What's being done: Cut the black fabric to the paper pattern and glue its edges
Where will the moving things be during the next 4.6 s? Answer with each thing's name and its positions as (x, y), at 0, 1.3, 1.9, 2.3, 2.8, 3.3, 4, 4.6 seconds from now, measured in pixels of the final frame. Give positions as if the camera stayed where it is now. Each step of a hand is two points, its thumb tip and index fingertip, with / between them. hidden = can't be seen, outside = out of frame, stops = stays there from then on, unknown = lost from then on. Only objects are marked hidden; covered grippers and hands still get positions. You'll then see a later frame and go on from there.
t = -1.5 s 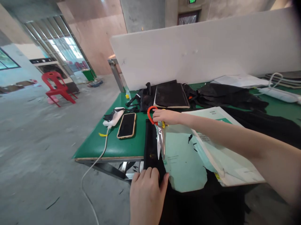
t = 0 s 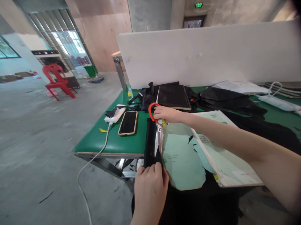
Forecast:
red and yellow handled scissors: (159, 128) (160, 132) (161, 131) (161, 132) (162, 130) (160, 126) (158, 131) (158, 135)
large black fabric piece: (183, 205) hidden (177, 206) (177, 204) (164, 192) (162, 186) stops
right hand: (161, 117)/(157, 121) (160, 120)/(158, 125) (163, 121)/(160, 126) (163, 121)/(160, 126) (163, 122)/(160, 124) (161, 117)/(158, 120) (159, 122)/(156, 125) (156, 125)/(155, 129)

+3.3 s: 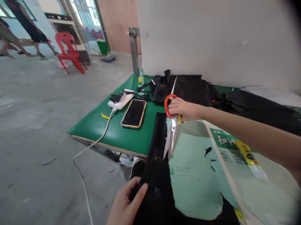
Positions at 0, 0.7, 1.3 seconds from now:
red and yellow handled scissors: (173, 126) (169, 133) (169, 138)
right hand: (176, 115)/(172, 118) (173, 121)/(169, 125) (169, 125)/(167, 130)

